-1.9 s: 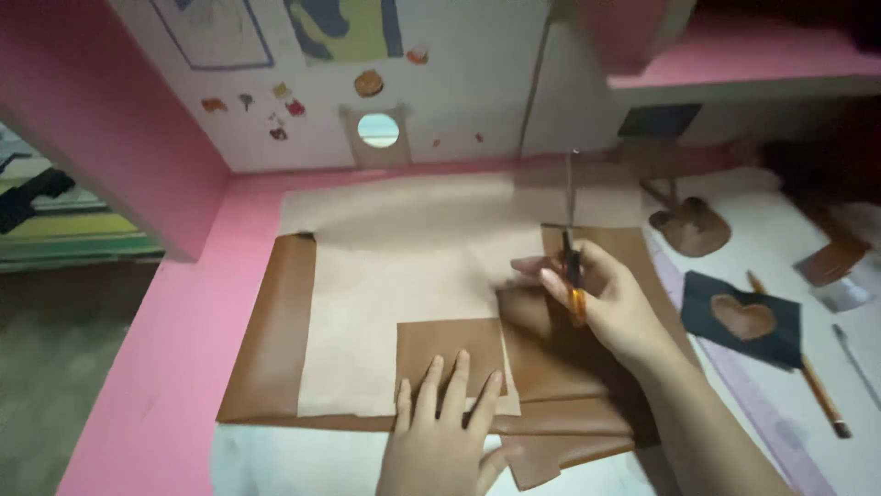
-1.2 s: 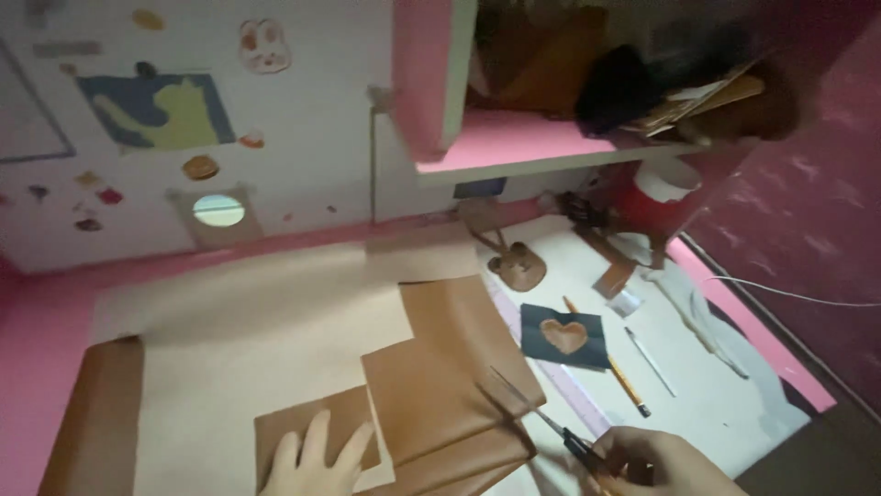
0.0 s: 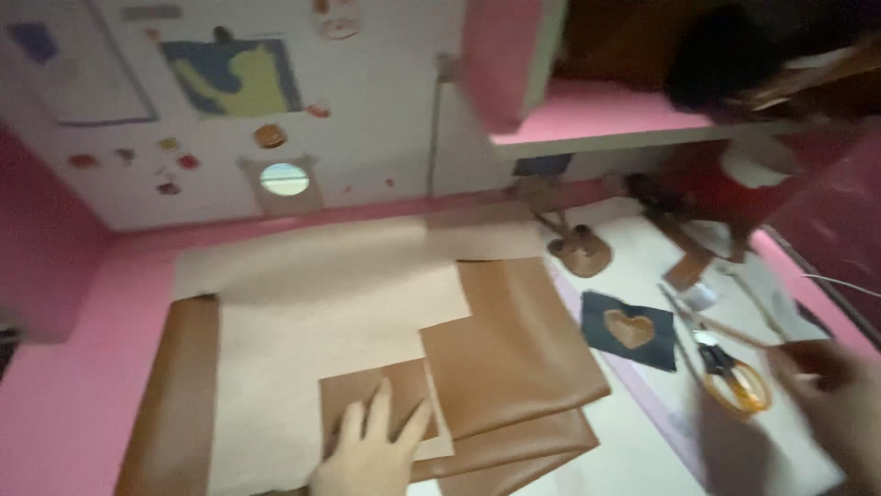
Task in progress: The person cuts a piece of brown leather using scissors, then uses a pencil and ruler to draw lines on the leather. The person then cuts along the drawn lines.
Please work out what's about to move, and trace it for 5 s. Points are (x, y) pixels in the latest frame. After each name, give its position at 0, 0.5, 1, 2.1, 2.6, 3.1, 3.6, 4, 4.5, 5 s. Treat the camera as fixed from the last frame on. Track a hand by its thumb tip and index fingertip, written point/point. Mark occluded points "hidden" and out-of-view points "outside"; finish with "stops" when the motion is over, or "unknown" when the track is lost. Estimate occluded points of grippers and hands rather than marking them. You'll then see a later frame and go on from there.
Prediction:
orange pencil: (765, 347) (714, 344) (699, 336) (472, 324) (397, 342) (402, 354) (398, 355) (406, 354) (406, 349) (419, 346)
left hand: (388, 439)/(425, 399) (379, 448)/(424, 398) (386, 446)/(410, 396) (378, 442)/(419, 395) (408, 403)/(418, 399) (405, 390)/(382, 364) (408, 393)/(387, 366) (408, 398)/(412, 382) (402, 402)/(411, 393) (397, 402)/(410, 388)
right hand: (771, 357)/(772, 351) (747, 345)/(761, 306) (669, 339)/(672, 351) (495, 273)/(438, 340) (348, 360)/(365, 350) (360, 369)/(370, 367) (356, 371)/(366, 370) (366, 372)/(372, 367) (370, 368)/(374, 364) (384, 364)/(383, 364)

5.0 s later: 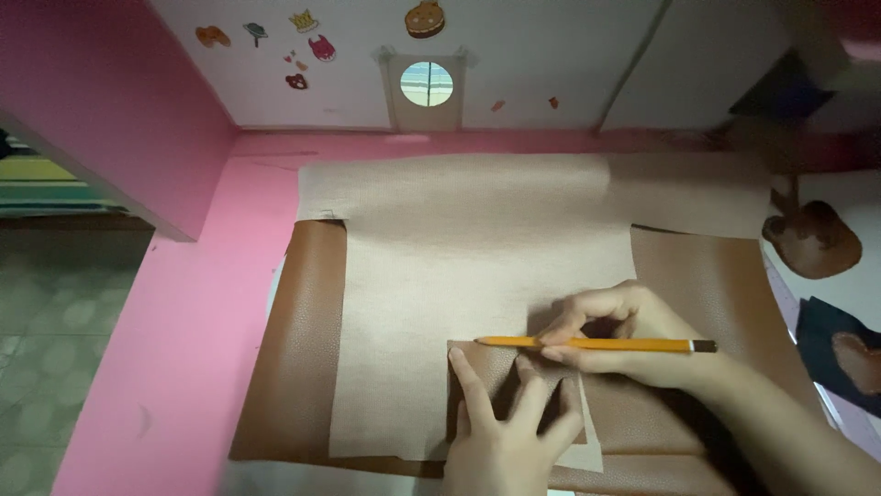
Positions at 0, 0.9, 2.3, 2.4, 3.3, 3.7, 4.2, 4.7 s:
orange pencil: (596, 343) (641, 304) (611, 337) (606, 338) (599, 339) (582, 336) (571, 334) (618, 333)
left hand: (547, 399)/(568, 389) (534, 408)/(563, 389) (525, 398)/(573, 372) (537, 391)/(575, 372) (552, 388)/(573, 375) (544, 391)/(577, 369) (567, 385)/(557, 365) (546, 387)/(574, 372)
right hand: (548, 357)/(544, 356) (594, 318)/(596, 307) (607, 355)/(589, 340) (597, 351)/(583, 342) (589, 352)/(572, 343) (570, 349)/(553, 340) (560, 344)/(543, 334) (614, 346)/(596, 338)

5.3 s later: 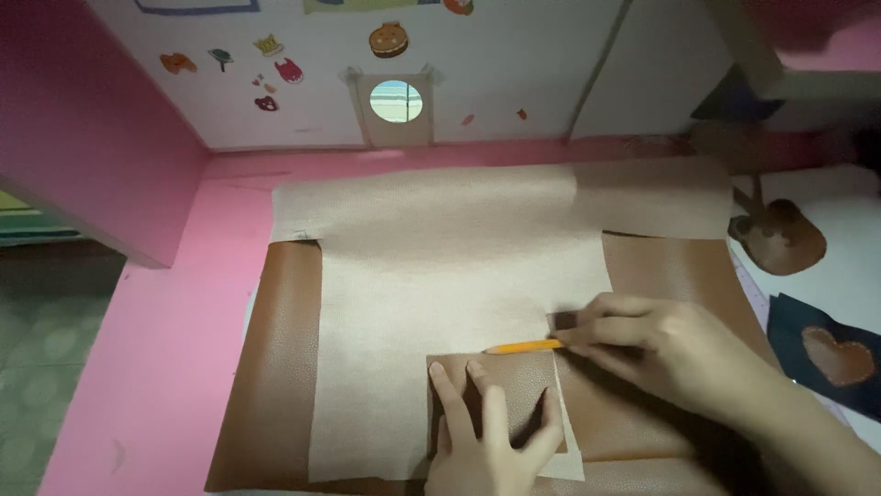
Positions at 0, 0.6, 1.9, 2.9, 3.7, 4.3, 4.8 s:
orange pencil: (585, 340) (607, 342) (603, 344) (631, 344) (657, 347) (657, 348) (758, 383)
left hand: (535, 393)/(549, 384) (511, 404)/(549, 384) (537, 443)/(511, 363) (536, 439)/(532, 367) (535, 442)/(533, 369) (539, 438)/(534, 368) (535, 434)/(530, 366)
right hand: (574, 354)/(558, 349) (595, 356)/(576, 344) (595, 356)/(581, 347) (619, 358)/(602, 348) (647, 360)/(632, 350) (645, 360)/(628, 349) (752, 391)/(729, 374)

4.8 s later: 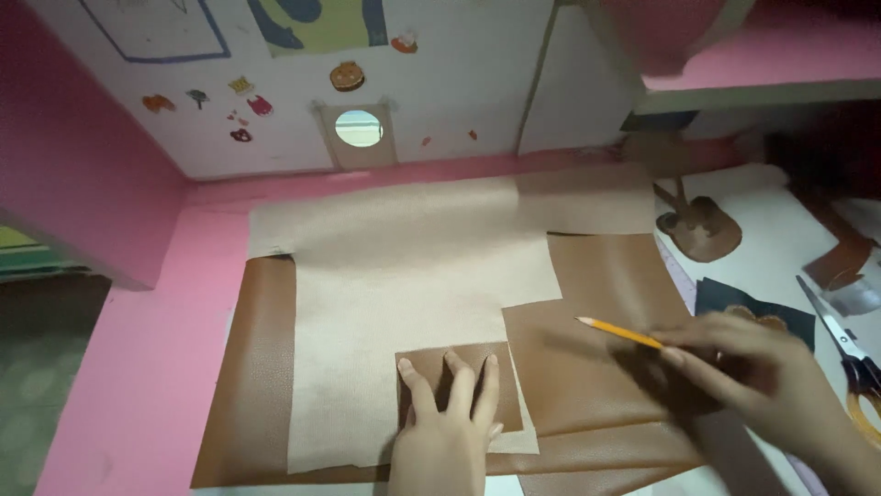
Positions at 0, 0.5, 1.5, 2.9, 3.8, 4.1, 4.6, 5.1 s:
orange pencil: (674, 350) (590, 423) (544, 421) (548, 437) (546, 433) (546, 437) (552, 456) (560, 483)
left hand: (500, 419)/(489, 356) (499, 419)/(499, 345) (499, 416)/(500, 347) (503, 423)/(511, 354) (499, 424)/(507, 352) stops
right hand: (670, 358)/(652, 345) (591, 438)/(576, 403) (544, 451)/(538, 411) (541, 475)/(542, 433) (544, 465)/(544, 418) (548, 469)/(542, 421) (549, 468)/(545, 470) outside

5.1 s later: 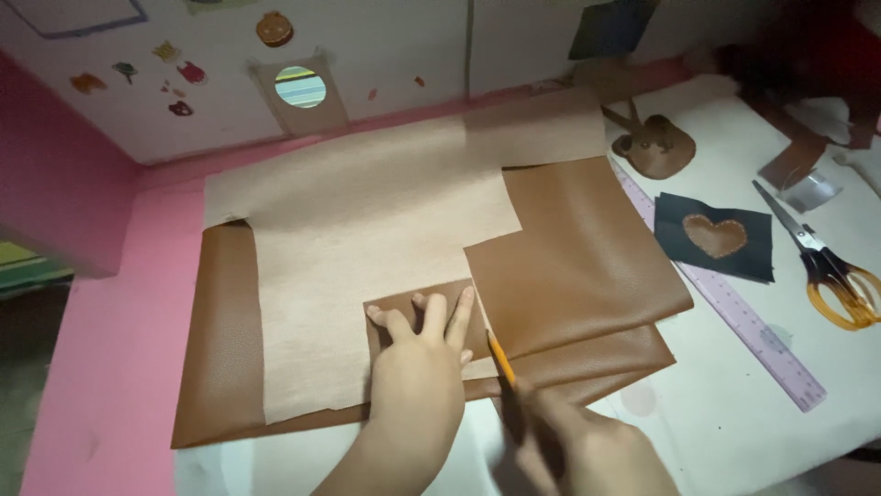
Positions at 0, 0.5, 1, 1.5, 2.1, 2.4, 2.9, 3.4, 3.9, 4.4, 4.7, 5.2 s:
orange pencil: (523, 400) (519, 389) (515, 338) (507, 346) (513, 393) (513, 390) (512, 383) (506, 366) (519, 402) (520, 405) (522, 402) (516, 396)
left hand: (467, 358)/(465, 288) (466, 357)/(467, 286) (466, 356)/(460, 296) (424, 373)/(473, 327) (428, 370)/(473, 317) (427, 370)/(473, 321) (425, 370)/(471, 323) (435, 371)/(473, 327) (415, 375)/(465, 326) (415, 371)/(471, 325) (413, 377)/(470, 325) (411, 383)/(470, 327)
right hand: (512, 425)/(527, 427) (516, 417)/(517, 397) (516, 365)/(511, 346) (509, 351)/(487, 348) (517, 425)/(505, 388) (519, 427)/(508, 405) (511, 411)/(502, 393) (502, 391)/(499, 350) (526, 432)/(510, 388) (522, 444)/(509, 398) (521, 435)/(514, 392) (509, 426)/(510, 392)

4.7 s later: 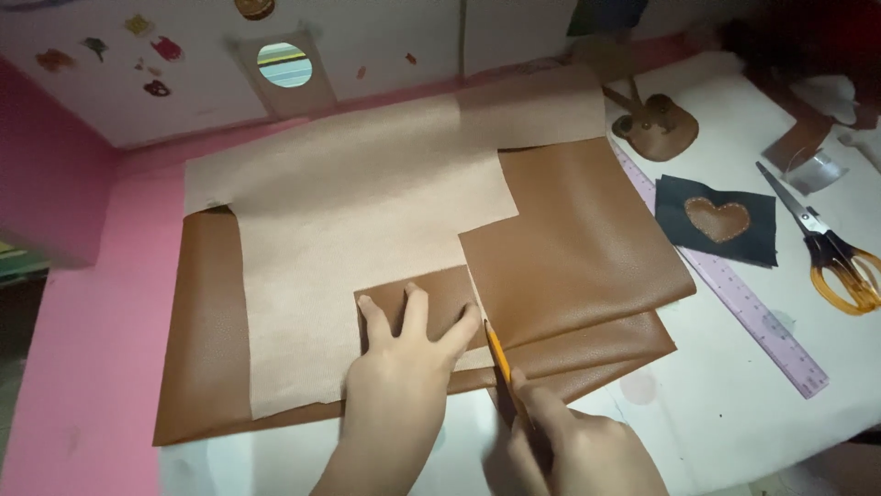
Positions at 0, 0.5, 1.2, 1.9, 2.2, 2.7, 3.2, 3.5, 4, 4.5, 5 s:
orange pencil: (518, 394) (512, 388) (540, 393) (521, 399) (514, 395) (580, 354) (635, 309) (629, 289) (598, 298) stops
left hand: (405, 370)/(464, 315) (403, 376)/(464, 317) (400, 380)/(459, 314) (433, 360)/(474, 324) (419, 362)/(473, 324) (424, 356)/(469, 325) (451, 341)/(468, 330) (462, 339)/(470, 325) (455, 319)/(472, 324) (441, 336)/(471, 324) (447, 371)/(469, 330)
right hand: (517, 427)/(510, 383) (505, 419)/(506, 384) (542, 413)/(533, 364) (529, 429)/(518, 370) (527, 438)/(507, 377) (579, 396)/(567, 345) (629, 256)/(571, 321) (571, 243)/(560, 305) (538, 257)/(536, 319) (540, 258)/(547, 329) (538, 263)/(538, 327)

